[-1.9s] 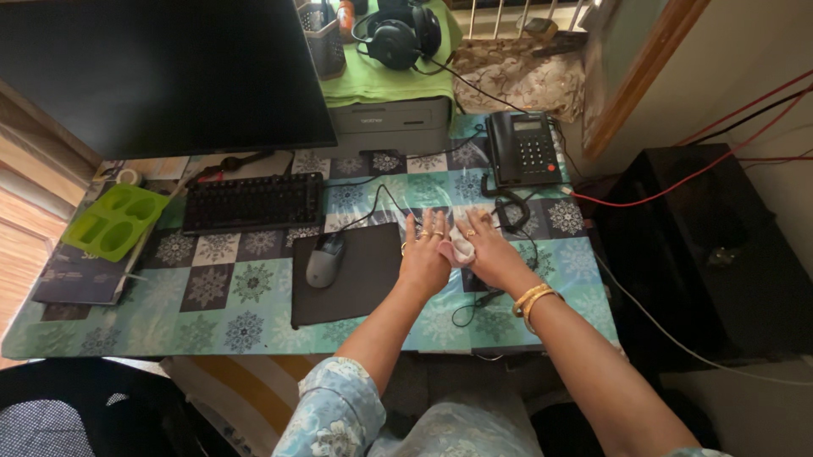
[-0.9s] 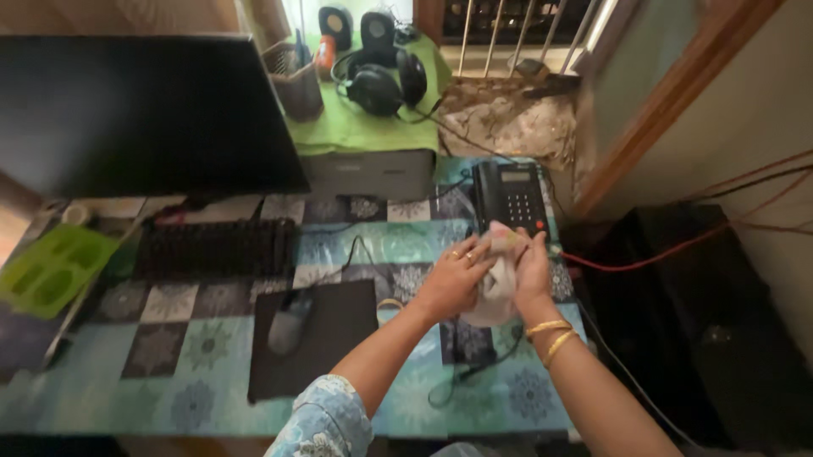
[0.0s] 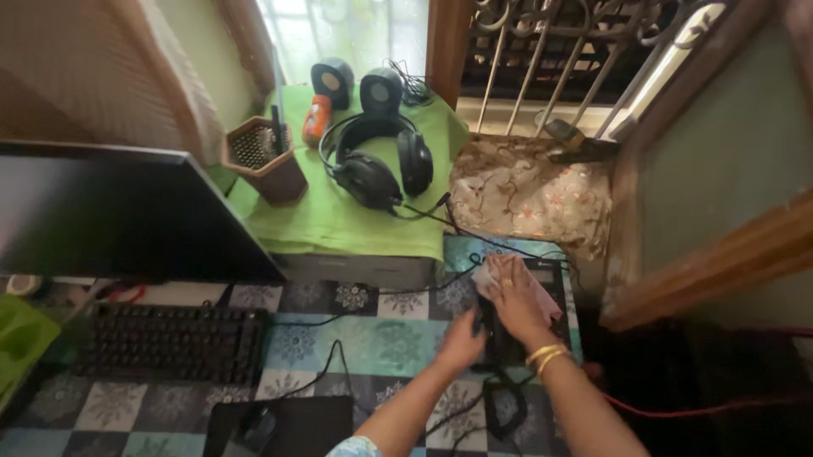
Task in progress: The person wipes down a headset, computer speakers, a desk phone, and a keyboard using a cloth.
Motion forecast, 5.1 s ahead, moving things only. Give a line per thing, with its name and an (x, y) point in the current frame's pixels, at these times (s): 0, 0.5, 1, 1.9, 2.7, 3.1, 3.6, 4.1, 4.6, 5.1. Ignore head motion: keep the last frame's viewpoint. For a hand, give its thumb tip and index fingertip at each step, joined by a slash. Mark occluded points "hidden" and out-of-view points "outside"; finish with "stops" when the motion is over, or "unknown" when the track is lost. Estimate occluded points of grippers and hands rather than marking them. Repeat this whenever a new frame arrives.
pink and white wiping cloth: (518, 287) (530, 337) (599, 314) outside outside outside outside (765, 383) outside outside
black headset: (377, 160) (377, 160) (378, 153) (726, 318) (769, 447) (734, 422) (739, 341) (750, 373) (792, 413) (735, 383)
left hand: (484, 329)/(475, 306) (385, 182)/(364, 156) (366, 158)/(351, 168) (622, 338)/(599, 242) (676, 384)/(723, 326) (677, 378)/(729, 328) (707, 343)/(694, 302) (756, 392)/(768, 343) (794, 446)/(789, 393) (760, 352)/(756, 342)
right hand: (493, 290)/(500, 259) (548, 353)/(547, 337) (627, 313)/(627, 297) outside outside outside outside outside outside outside

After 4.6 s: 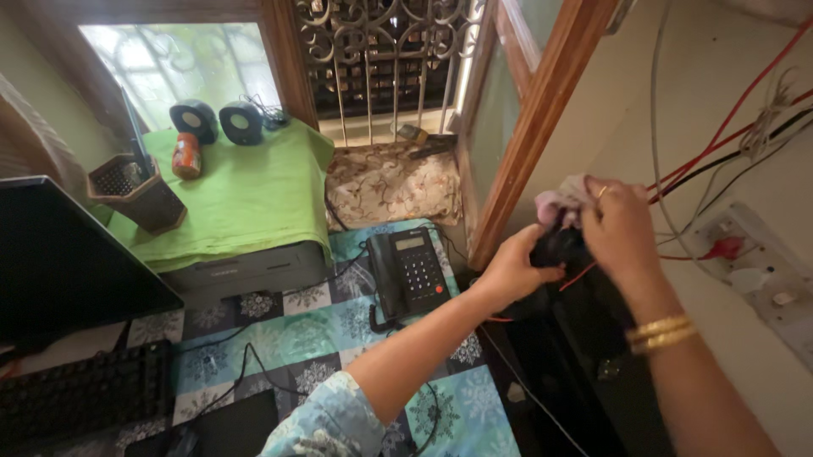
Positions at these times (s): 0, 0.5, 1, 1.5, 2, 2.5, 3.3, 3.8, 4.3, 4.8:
pink and white wiping cloth: (565, 201) (548, 232) (585, 279) (613, 276) (617, 241) (594, 294) (639, 179) (590, 245) (524, 246) (418, 266)
black headset: (556, 254) (535, 256) (559, 258) (571, 239) (567, 250) (603, 223) (652, 22) (640, 67) stops
left hand: (563, 274)/(552, 242) (541, 228)/(537, 223) (578, 241)/(577, 229) (568, 211)/(577, 207) (526, 207)/(536, 220) (555, 177)/(562, 196) (631, 9)/(610, 24) (578, 115)/(524, 85) (570, 128)/(536, 96) (407, 303)/(394, 288)
right hand: (596, 200)/(588, 189) (574, 248)/(572, 234) (565, 304)/(573, 290) (588, 281)/(633, 263) (639, 234)/(652, 220) (629, 268)/(625, 262) (613, 121)/(646, 58) (618, 185)/(623, 183) (526, 200)/(531, 200) (426, 257)/(427, 241)

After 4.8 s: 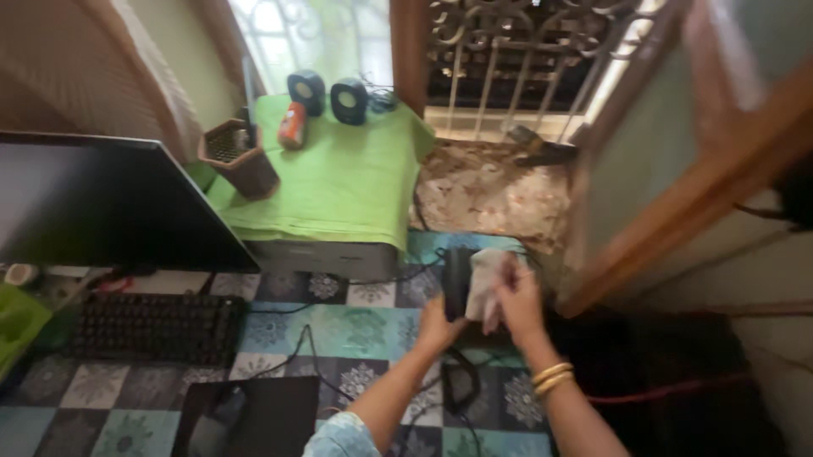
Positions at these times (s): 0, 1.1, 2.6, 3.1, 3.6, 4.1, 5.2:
pink and white wiping cloth: (486, 287) (478, 315) (369, 78) (394, 105) (420, 118) (383, 110) (397, 83)
small black speaker: (349, 100) (349, 100) (338, 76) (331, 69) (338, 65) (341, 53) (288, 46)
small black speaker: (306, 91) (306, 91) (306, 91) (306, 91) (306, 91) (306, 91) (318, 64)
left hand: (464, 320)/(454, 298) (441, 321)/(445, 308) (387, 116)/(347, 82) (368, 108)/(340, 91) (393, 111)/(359, 79) (384, 92)/(345, 75) (337, 80)/(293, 56)
right hand: (497, 279)/(503, 262) (462, 350)/(442, 321) (372, 64)/(365, 65) (394, 91)/(380, 92) (419, 102)/(395, 99) (384, 132)/(387, 126) (401, 88)/(391, 80)

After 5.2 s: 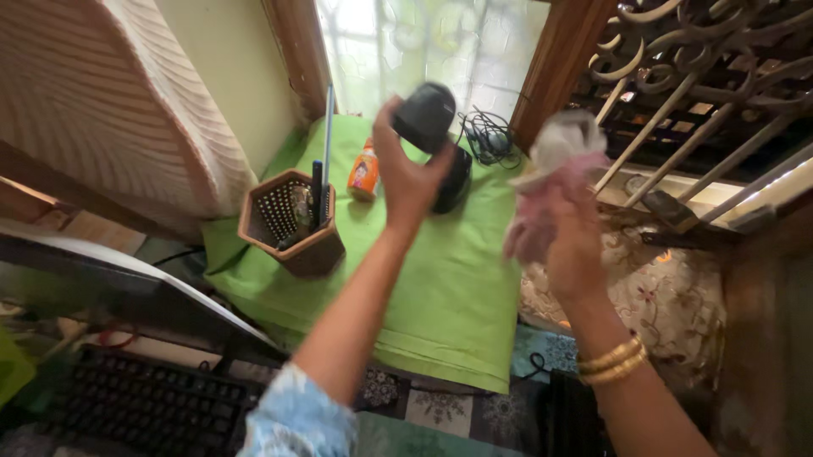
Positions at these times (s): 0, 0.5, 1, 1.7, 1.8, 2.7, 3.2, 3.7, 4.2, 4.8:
pink and white wiping cloth: (554, 180) (510, 187) (477, 128) (504, 149) (500, 158) (528, 211) (499, 195) (506, 206) (542, 199) (516, 201)
small black speaker: (452, 180) (452, 180) hidden hidden hidden (446, 167) (477, 128) (467, 127) (475, 129) (477, 152)
small black speaker: (424, 117) (483, 205) (450, 146) (442, 159) (444, 160) (426, 108) (423, 126) stops
small orange bottle: (365, 171) (365, 171) (365, 171) (365, 171) (365, 171) (365, 171) (365, 171) (365, 171) (365, 171) (446, 184)
left hand: (448, 143)/(392, 104) (510, 238)/(444, 166) (486, 158)/(443, 110) (448, 184)/(424, 162) (455, 199)/(414, 166) (452, 131)/(397, 92) (487, 170)/(460, 106) (493, 146)/(480, 102) (498, 150)/(470, 102) (465, 208)/(440, 165)
right hand: (561, 193)/(543, 171) (493, 133)/(475, 153) (495, 145)/(498, 119) (536, 151)/(523, 145) (527, 136)/(489, 138) (438, 207)/(447, 134) (508, 102)/(468, 128) (500, 181)/(500, 165) (549, 158)/(557, 159) (541, 204)/(536, 190)

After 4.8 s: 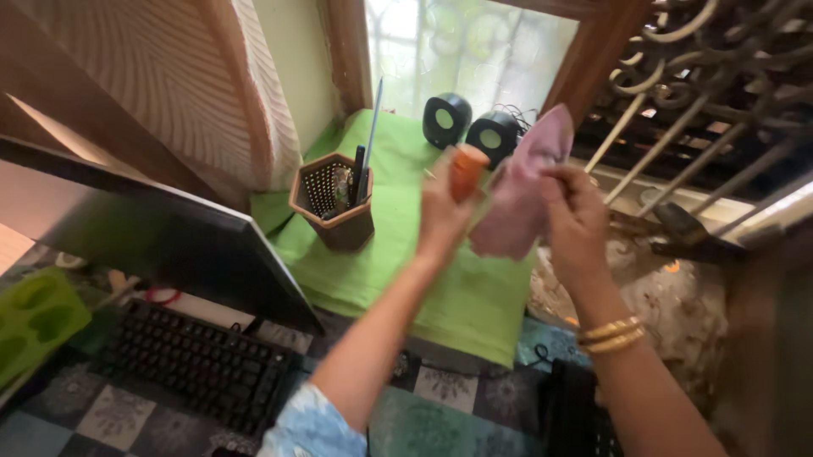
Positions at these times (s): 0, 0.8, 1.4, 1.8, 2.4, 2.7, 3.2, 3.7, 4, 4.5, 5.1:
pink and white wiping cloth: (523, 184) (521, 304) (478, 336) (521, 327) (466, 291) (465, 288) (491, 298) (460, 231) (548, 323) (455, 439) (526, 260)
small orange bottle: (465, 173) (511, 265) (466, 259) (505, 283) (400, 120) (403, 114) (409, 143) stops
brown hexagonal pen holder with pens: (334, 201) (334, 201) (334, 201) (334, 201) (334, 201) (334, 201) (343, 213) (416, 206) (488, 309) (517, 349) (360, 180)
left hand: (480, 194)/(461, 155) (513, 296)/(503, 261) (475, 273)/(483, 247) (524, 316)/(513, 262) (420, 117)/(391, 109) (421, 116)/(395, 103) (392, 235)/(352, 202) (430, 247)/(435, 236) (475, 363)/(473, 344) (490, 401)/(488, 378) (388, 210)/(379, 198)
right hand: (545, 186)/(541, 175) (520, 313)/(540, 290) (482, 340)/(497, 291) (517, 287)/(503, 282) (468, 299)/(475, 267) (468, 295)/(476, 265) (520, 286)/(522, 278) (448, 272)/(464, 234) (582, 333)/(544, 263) (561, 396)/(480, 386) (556, 244)/(532, 230)

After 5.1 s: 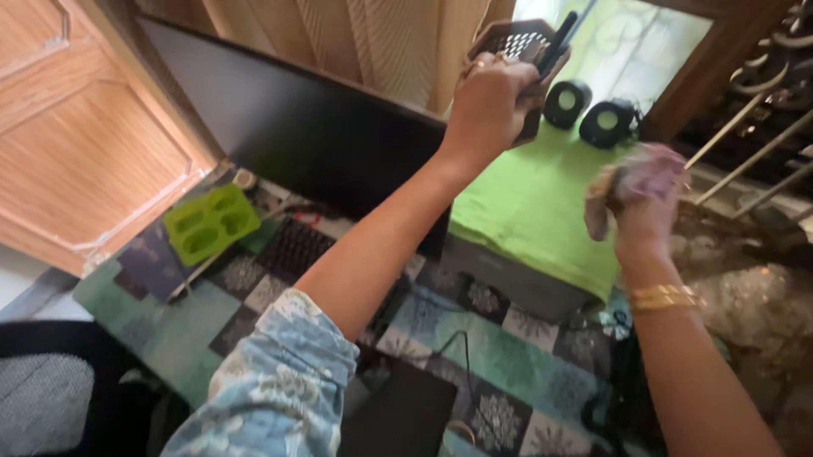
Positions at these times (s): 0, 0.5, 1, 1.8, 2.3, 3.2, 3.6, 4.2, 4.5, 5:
pink and white wiping cloth: (635, 184) (587, 156) (546, 133) (544, 174) (552, 226) (659, 358) (538, 248) (620, 194) (530, 230) (628, 197)
brown hexagonal pen holder with pens: (514, 74) (504, 63) (467, 97) (461, 112) (463, 120) stops
green cover cloth: (540, 201) (540, 201) (540, 201) (540, 201) (540, 201) (535, 194) (594, 127) (572, 132) (601, 119) (569, 134)
left hand: (539, 97)/(534, 85) (533, 82)/(536, 76) (491, 112)/(496, 108) (482, 135)/(489, 109) (527, 216)/(531, 186) (594, 288)/(605, 277) (567, 86)/(562, 82) (550, 60)/(542, 74) (590, 48)/(581, 54) (549, 50)/(546, 42)
right hand: (672, 166)/(647, 158) (455, 215)/(452, 209) (536, 130)/(526, 114) (541, 193)/(548, 185) (553, 256)/(542, 225) (721, 362)/(698, 331) (497, 259)/(497, 255) (578, 190)/(586, 177) (464, 238)/(460, 219) (593, 224)/(615, 188)

